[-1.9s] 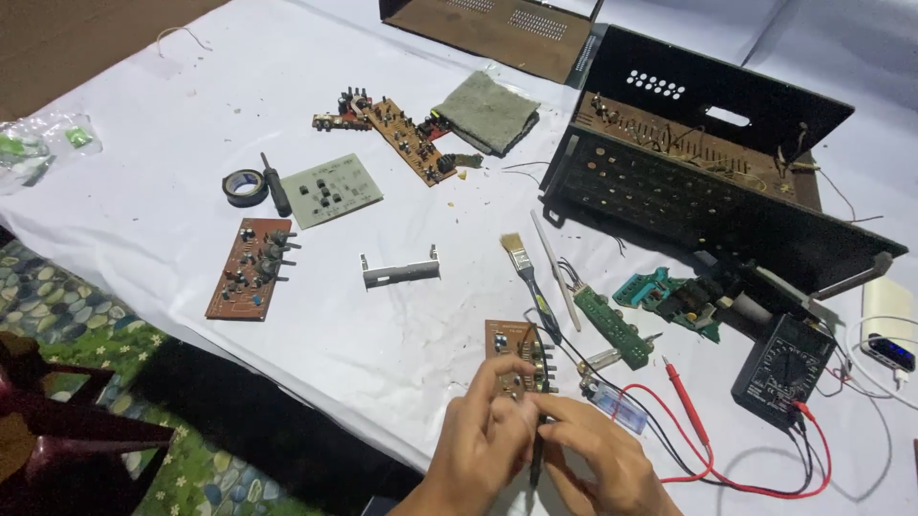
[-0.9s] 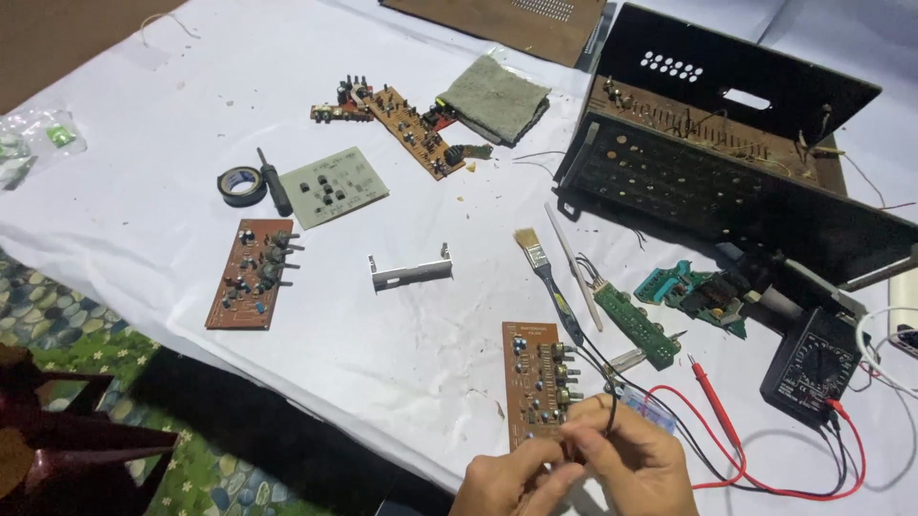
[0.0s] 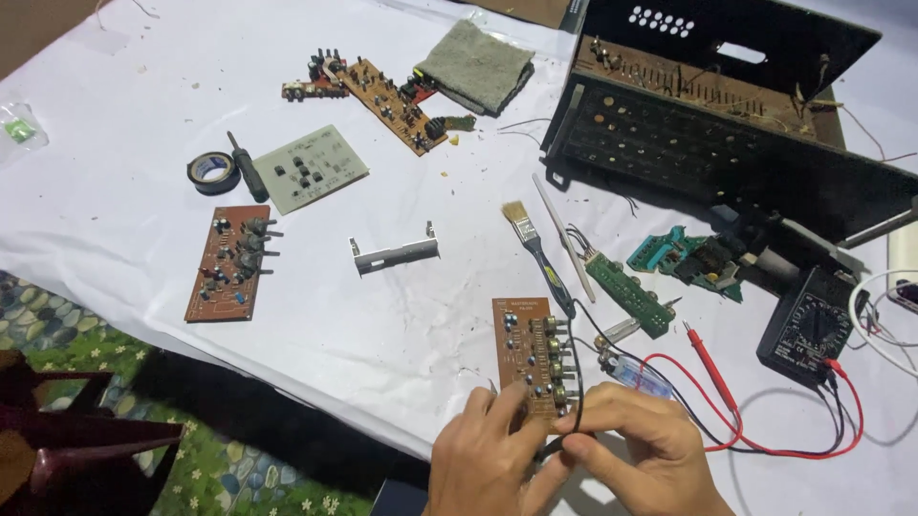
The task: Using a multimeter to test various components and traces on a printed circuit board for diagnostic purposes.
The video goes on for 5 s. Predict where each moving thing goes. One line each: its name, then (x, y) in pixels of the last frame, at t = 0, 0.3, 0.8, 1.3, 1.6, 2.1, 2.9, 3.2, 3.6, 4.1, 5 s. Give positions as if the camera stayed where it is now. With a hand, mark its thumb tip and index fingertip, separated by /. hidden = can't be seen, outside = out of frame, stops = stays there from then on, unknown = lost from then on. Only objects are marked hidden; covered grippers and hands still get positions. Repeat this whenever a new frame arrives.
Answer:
black multimeter probe: (545, 450) (544, 435) (494, 421) (467, 407) (465, 409) (465, 408) (479, 419) stops
red multimeter probe: (710, 365) (710, 365) (710, 365) (728, 372) (732, 387) (741, 345) (597, 414) (634, 442) (644, 416) (646, 398) (660, 390)
left hand: (567, 453)/(561, 415) (562, 451)/(550, 410) (499, 399)/(516, 424) (457, 380)/(476, 415) (452, 382)/(474, 412) (452, 384)/(470, 408) (477, 396)/(493, 423) (471, 391)/(486, 420) (472, 390)/(488, 420) (475, 396)/(487, 426) (478, 396)/(491, 425)
right hand: (568, 450)/(562, 438) (567, 456)/(559, 434) (687, 411)/(689, 392) (721, 408)/(727, 404) (728, 434)/(762, 447) (758, 373)/(755, 326) (638, 460)/(613, 433) outside/(645, 452) (705, 438)/(671, 431) outside/(708, 456) (682, 409)/(688, 396)

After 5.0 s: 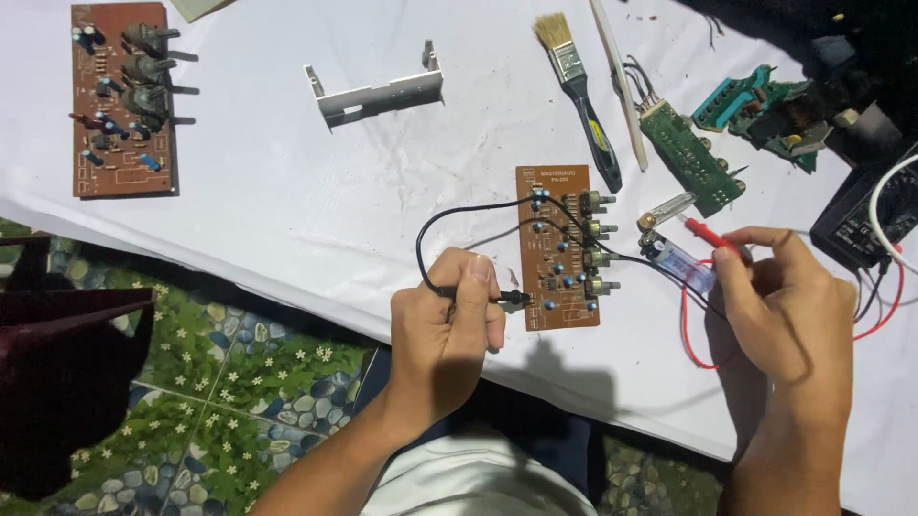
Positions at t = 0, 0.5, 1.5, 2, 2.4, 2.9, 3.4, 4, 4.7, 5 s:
black multimeter probe: (482, 295) (480, 294) (491, 318) (488, 317) (487, 315) (492, 321) (501, 318) (498, 329) stops
red multimeter probe: (720, 244) (772, 248) (619, 310) (620, 314) stops
left hand: (484, 266)/(499, 298) (481, 269)/(495, 301) (520, 297)/(531, 318) (513, 296)/(525, 309) (512, 292)/(521, 310) (517, 300)/(529, 307) (549, 298)/(532, 312) (534, 296)/(512, 335) stops
right hand: (730, 258)/(741, 242) (799, 244)/(801, 237) (593, 315)/(605, 299) (593, 317)/(609, 299) (595, 323)/(607, 305) (592, 319)/(612, 302) (583, 330)/(602, 308) (587, 345)/(592, 313) (584, 335)/(600, 309) (586, 338)/(603, 308)

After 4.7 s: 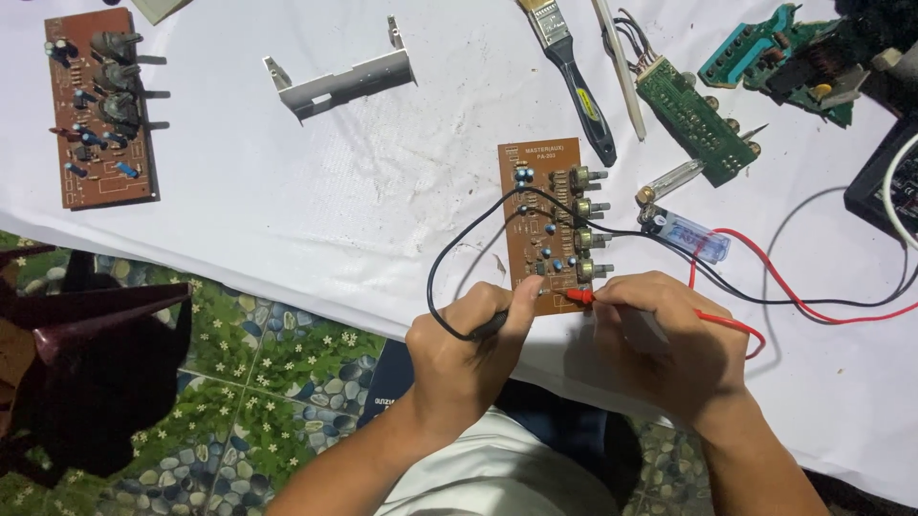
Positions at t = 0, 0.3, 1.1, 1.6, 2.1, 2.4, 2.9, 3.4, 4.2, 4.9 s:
black multimeter probe: (492, 324) (488, 326) (500, 303) (500, 302) (499, 302) (498, 306) (510, 305) (508, 299) (514, 291) (512, 291)
red multimeter probe: (631, 304) (633, 305) (631, 310) (630, 311) (628, 310) (646, 315) (644, 317) (648, 312) (665, 259) (648, 274)
left hand: (532, 286)/(509, 332) (531, 288)/(512, 330) (538, 264)/(517, 306) (538, 265)/(519, 306) (538, 265)/(516, 306) (542, 269)/(524, 311) (563, 279)/(557, 296) (551, 267)/(537, 285) stops
right hand: (598, 321)/(611, 296) (599, 325)/(615, 294) (594, 316)/(607, 300) (591, 312)/(595, 307) (593, 315)/(597, 308) (610, 316)/(630, 306) (613, 315)/(626, 309) (609, 312)/(629, 301) (643, 277)/(647, 257) (617, 309)/(614, 285)

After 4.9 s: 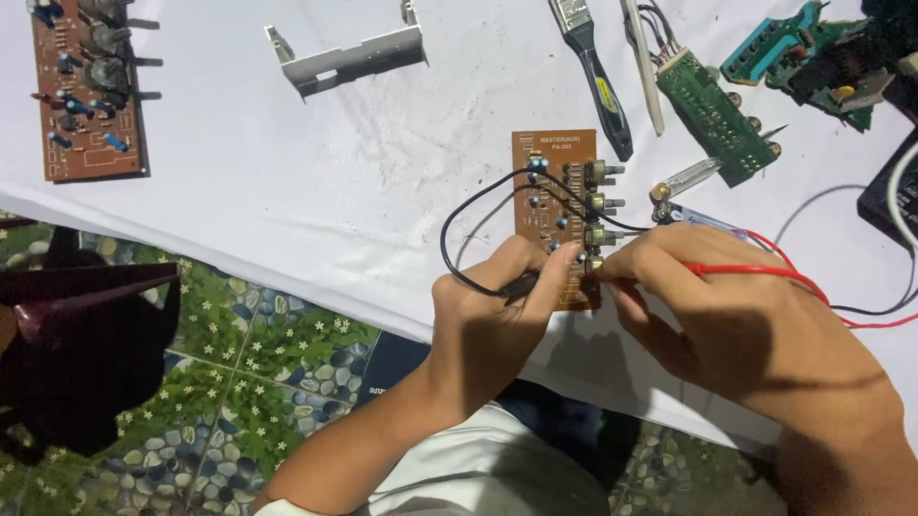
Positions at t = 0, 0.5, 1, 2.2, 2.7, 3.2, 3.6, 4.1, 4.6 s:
black multimeter probe: (521, 284) (520, 282) (517, 283) (518, 275) (515, 259) (514, 252) (524, 267) (522, 273) (521, 284)
red multimeter probe: (660, 269) (651, 253) (637, 246) (605, 230) (601, 217) (595, 226) (632, 219) (618, 226) (617, 224)
left hand: (565, 255)/(550, 281) (564, 252)/(547, 284) (560, 253)/(545, 282) (561, 250)/(552, 283) (559, 234)/(543, 273) (555, 230)/(547, 266) (565, 237)/(553, 266) (568, 244)/(551, 276) (565, 247)/(545, 293)
right hand: (626, 305)/(624, 280) (620, 284)/(611, 266) (630, 274)/(582, 245) (612, 262)/(609, 217) (608, 252)/(595, 195) (597, 263)/(587, 213) (610, 267)/(609, 237) (622, 269)/(618, 225) (611, 254)/(622, 229)

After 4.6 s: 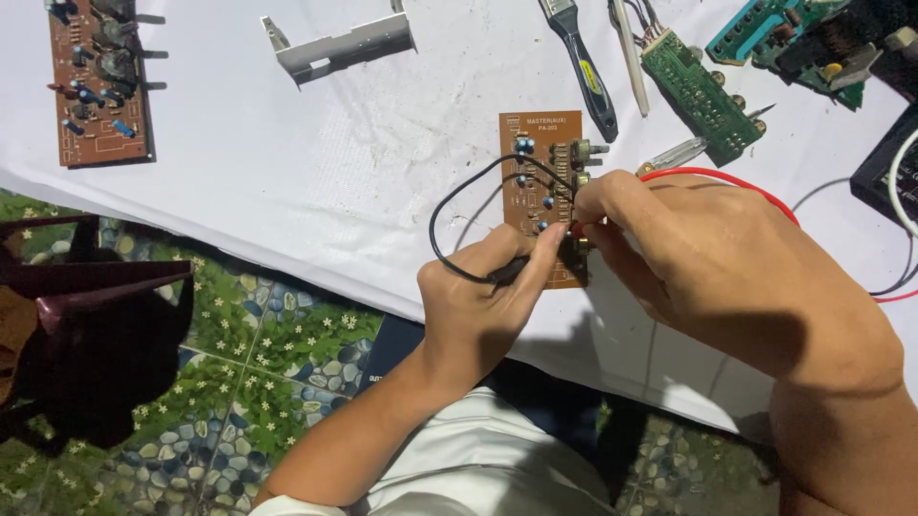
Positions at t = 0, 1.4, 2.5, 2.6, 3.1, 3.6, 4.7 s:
black multimeter probe: (509, 271) (522, 223) (533, 169) (534, 170) (543, 172) (534, 174) (539, 167)
red multimeter probe: (602, 212) (625, 182) (625, 146) (626, 157) (631, 137) (678, 176) (690, 179)
left hand: (552, 234)/(532, 279) (568, 195)/(548, 236) (575, 143)/(547, 194) (579, 145)/(552, 194) (572, 165)/(550, 198) (578, 148)/(551, 197) (579, 135)/(560, 180)
right hand: (598, 242)/(606, 216) (637, 195)/(638, 159) (612, 190)/(598, 121) (617, 192)/(589, 138) (611, 180)/(588, 130) (673, 189)/(678, 171) (679, 185)/(698, 161)

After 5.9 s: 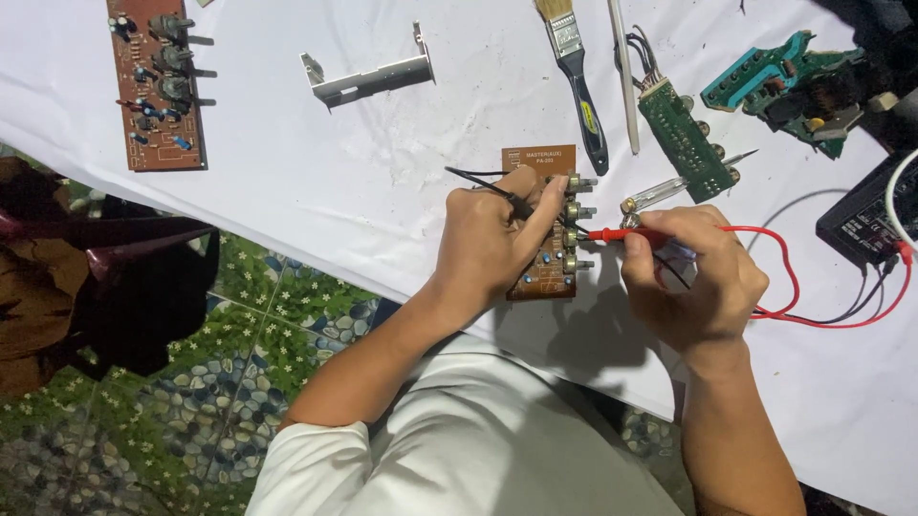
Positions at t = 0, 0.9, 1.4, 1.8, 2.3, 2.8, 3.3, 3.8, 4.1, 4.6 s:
black multimeter probe: (522, 208) (520, 199) (514, 173) (521, 145) (516, 125) (509, 124) (508, 131) (549, 226) (603, 285) (597, 133)
red multimeter probe: (645, 232) (635, 232) (634, 175) (608, 138) (595, 124) (590, 126) (611, 135) (599, 176) (635, 141) outside
left hand: (556, 184)/(538, 219) (554, 175)/(535, 216) (549, 145)/(528, 191) (550, 121)/(532, 155) (550, 110)/(534, 143) (546, 111)/(523, 150) (544, 112)/(550, 145) (587, 246)/(545, 286) (642, 303)/(597, 305) (641, 124)/(573, 160)
right hand: (638, 234)/(660, 215) (638, 231)/(654, 213) (635, 171)/(647, 155) (606, 144)/(606, 119) (603, 125)/(594, 82) (589, 134)/(582, 92) (609, 143)/(593, 139) (590, 259)/(560, 182) (566, 167)/(589, 124) outside

